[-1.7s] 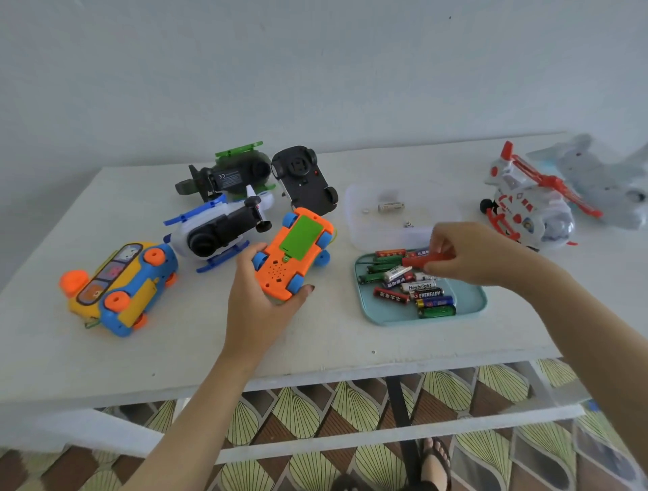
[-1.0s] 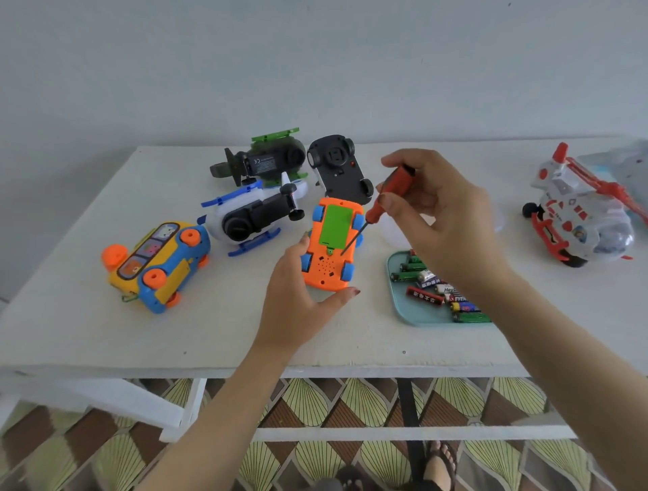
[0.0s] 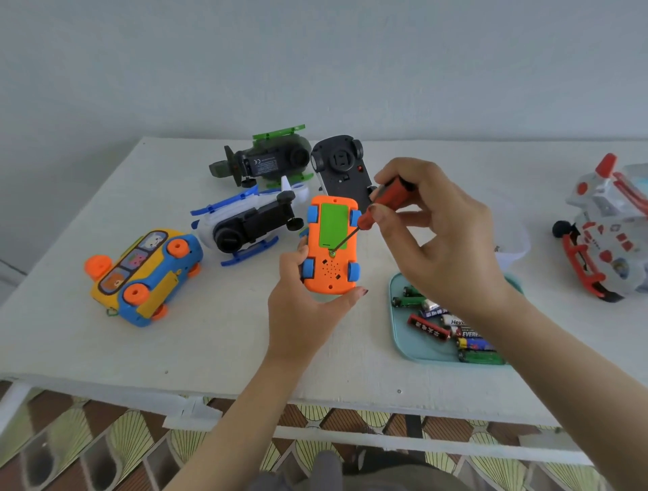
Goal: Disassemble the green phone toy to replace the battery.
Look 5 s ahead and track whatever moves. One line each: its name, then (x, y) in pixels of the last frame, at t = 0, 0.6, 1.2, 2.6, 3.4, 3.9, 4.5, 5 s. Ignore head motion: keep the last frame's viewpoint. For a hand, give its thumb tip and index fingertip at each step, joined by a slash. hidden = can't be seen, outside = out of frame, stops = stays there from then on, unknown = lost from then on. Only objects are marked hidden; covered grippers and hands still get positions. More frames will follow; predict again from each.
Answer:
red-handled screwdriver: (375, 213) (376, 213) (366, 214) (366, 204) (363, 208) (358, 203) stops
right hand: (381, 205)/(379, 177) (383, 208)/(382, 182) (371, 208)/(357, 180) (375, 176)/(360, 155) (366, 190)/(363, 158) (361, 175)/(359, 144) (367, 166)/(354, 147) (366, 168)/(352, 144)

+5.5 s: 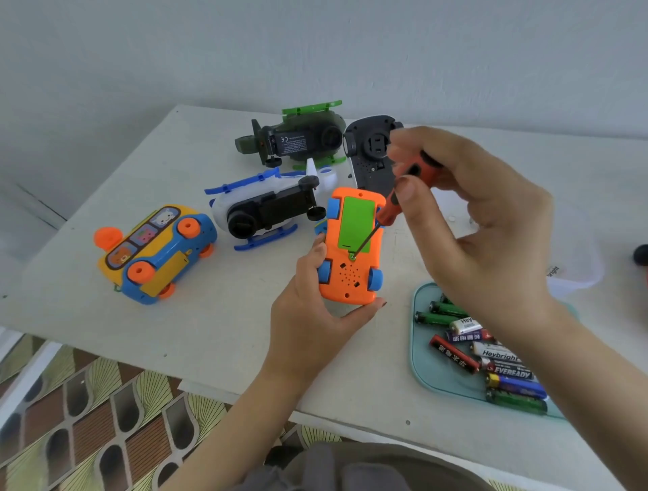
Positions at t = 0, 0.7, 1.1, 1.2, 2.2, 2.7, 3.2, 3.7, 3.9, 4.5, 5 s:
green and orange phone toy car: (351, 246) (346, 240) (352, 238) (354, 239) (361, 239) (360, 240) (356, 245) (350, 246) (346, 250) (354, 246) (365, 249)
red-handled screwdriver: (394, 205) (456, 229) (475, 247) (470, 253) (431, 283) (447, 280) (428, 289) (425, 292) (440, 277) (459, 217) (448, 233)
green battery cover: (356, 224) (357, 214) (364, 213) (365, 216) (364, 211) (371, 217) hidden hidden hidden (358, 222) (372, 228)
left hand: (381, 300)/(328, 247) (373, 282)/(326, 222) (373, 268)/(336, 208) (374, 269)/(339, 208) (384, 268)/(344, 205) (387, 266)/(352, 206) (366, 293)/(348, 218) (359, 287)/(353, 226) (374, 278)/(352, 213) (388, 306)/(335, 251) (377, 301)/(338, 231)
right hand: (407, 172)/(398, 136) (446, 229)/(453, 225) (465, 247)/(466, 256) (457, 252)/(463, 261) (426, 286)/(437, 293) (433, 275)/(456, 294) (417, 287)/(436, 300) (413, 286)/(430, 303) (433, 265)/(452, 289) (470, 208)/(476, 201) (453, 216)/(480, 186)

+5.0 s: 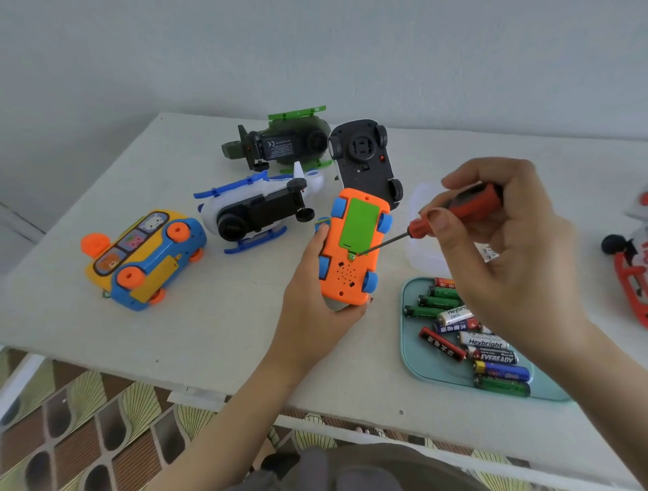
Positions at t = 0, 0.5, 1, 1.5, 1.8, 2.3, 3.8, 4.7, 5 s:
green and orange phone toy car: (353, 247) (352, 247) (352, 247) (335, 244) (323, 249) (329, 249) (326, 254) (324, 255) (317, 248)
red-handled screwdriver: (430, 224) (420, 230) (416, 231) (425, 234) (436, 254) (436, 267) (428, 292) (482, 246) (515, 230)
green battery cover: (359, 226) (360, 225) (359, 225) (343, 220) (334, 228) hidden hidden (377, 258) (377, 258)
left hand: (367, 297)/(327, 230) (366, 296)/(326, 232) (363, 295)/(325, 232) (361, 289)/(314, 228) (350, 280)/(310, 219) (353, 285)/(327, 221) (333, 302)/(345, 240) (345, 291)/(334, 237) (340, 289)/(292, 233)
right hand: (434, 208)/(457, 179) (424, 219)/(439, 197) (421, 223)/(425, 185) (435, 221)/(474, 217) (446, 236)/(444, 238) (455, 255)/(432, 263) (430, 290)/(426, 298) (494, 240)/(473, 253) (540, 225)/(508, 254)

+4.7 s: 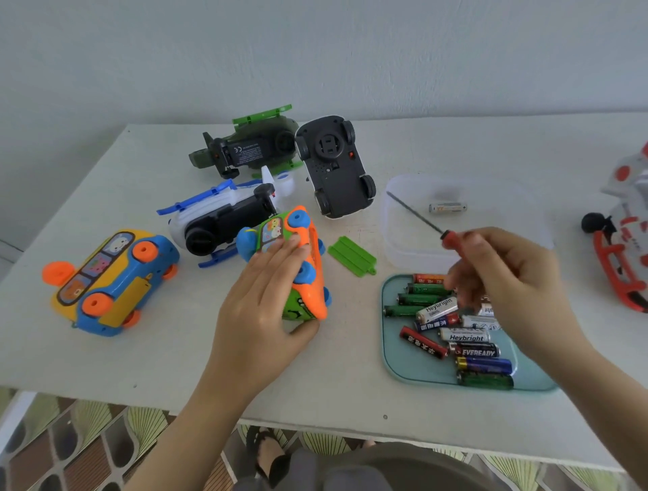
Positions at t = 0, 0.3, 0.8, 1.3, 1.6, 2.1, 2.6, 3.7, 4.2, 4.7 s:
green and orange phone toy car: (294, 263) (283, 258) (264, 258) (316, 201) (364, 178) (413, 164) (413, 158) (433, 146) (437, 145) (428, 149)
red-handled screwdriver: (453, 241) (486, 221) (472, 226) (490, 221) (527, 214) (574, 178) (564, 170) (551, 173) (530, 196) (548, 188)
red battery: hidden (300, 236) (273, 241) (336, 193) (387, 179) (436, 169) (433, 162) (456, 148) (458, 148) (449, 153)
white battery: hidden (287, 233) (263, 237) (325, 179) (380, 160) (434, 152) (431, 147) (455, 134) (457, 135) (449, 139)
left hand: (320, 298)/(301, 244) (309, 298)/(256, 245) (289, 292)/(243, 256) (329, 248)/(285, 178) (355, 220)/(332, 148) (386, 201)/(390, 128) (390, 189)/(391, 128) (411, 170)/(413, 115) (408, 169)/(415, 115) (408, 168)/(406, 120)
right hand: (464, 233)/(444, 248) (510, 214)/(480, 246) (498, 215)/(475, 237) (511, 212)/(484, 231) (538, 205)/(527, 221) (599, 179)/(590, 187) (563, 175)/(561, 166) (546, 173)/(545, 185) (527, 200)/(523, 209) (543, 184)/(544, 204)

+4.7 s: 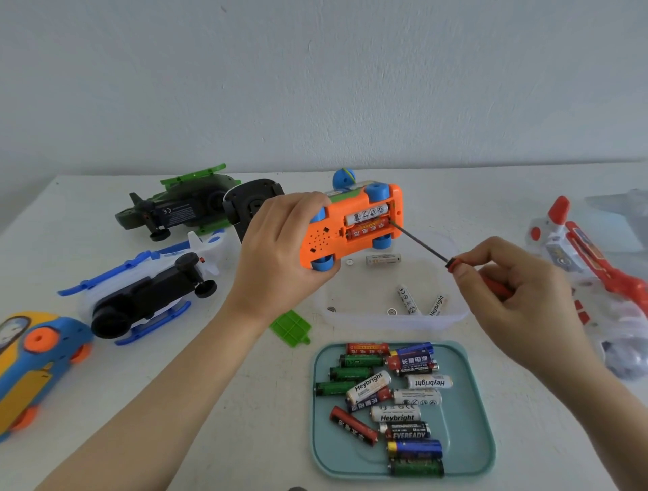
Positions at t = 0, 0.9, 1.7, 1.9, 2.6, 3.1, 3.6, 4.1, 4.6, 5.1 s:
red-handled screwdriver: (458, 267) (467, 278) (421, 291) (414, 287) (411, 295) (442, 275) (439, 269) (440, 261) (443, 251) (425, 276)
red battery: (368, 227) (377, 242) (367, 239) (365, 240) (360, 243) (350, 243) (359, 255) (384, 318) stops
white battery: (367, 214) (377, 231) (369, 226) (368, 226) (365, 226) (356, 227) (365, 244) (360, 223) (355, 216) (359, 219)
left hand: (331, 239)/(322, 197) (336, 238)/(341, 211) (334, 238)/(332, 209) (331, 240)/(330, 210) (330, 243)/(326, 211) (321, 247)/(315, 211) (328, 237)/(342, 225) (318, 242)/(320, 207) (324, 252)/(307, 207) (322, 251)/(315, 207)
right hand: (452, 264)/(456, 282) (466, 274)/(464, 287) (415, 292)/(415, 298) (409, 286)/(408, 293) (411, 292)/(400, 302) (445, 276)/(430, 284) (441, 272)/(426, 275) (441, 262)/(428, 266) (441, 251)/(430, 253) (425, 280)/(408, 278)

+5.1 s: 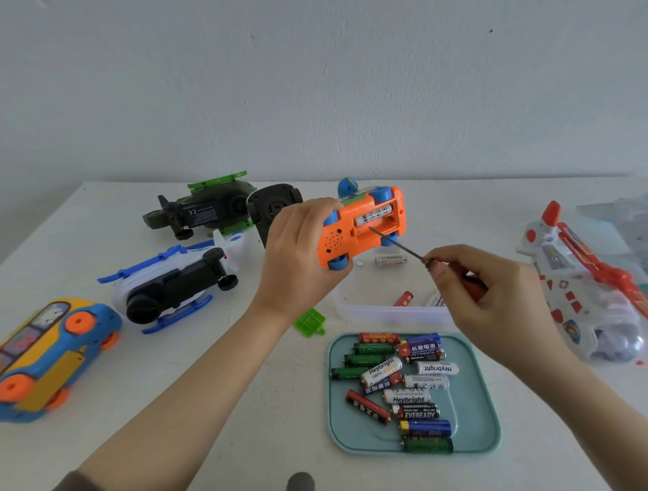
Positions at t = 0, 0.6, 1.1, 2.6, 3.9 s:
green and orange phone toy car: (358, 225) (366, 216) (356, 224) (248, 335) (263, 335)
red-handled screwdriver: (432, 264) (401, 264) (425, 281) (306, 394) (306, 394)
white battery: (374, 215) (377, 201) (388, 282) hidden hidden
left hand: (338, 245)/(334, 205) (350, 240)/(344, 202) (329, 247)/(342, 211) (258, 362)/(217, 306) (262, 349)/(226, 293)
right hand: (433, 267)/(418, 266) (399, 274)/(402, 279) (425, 286)/(417, 285) (360, 319)/(345, 323) (371, 344)/(377, 336)

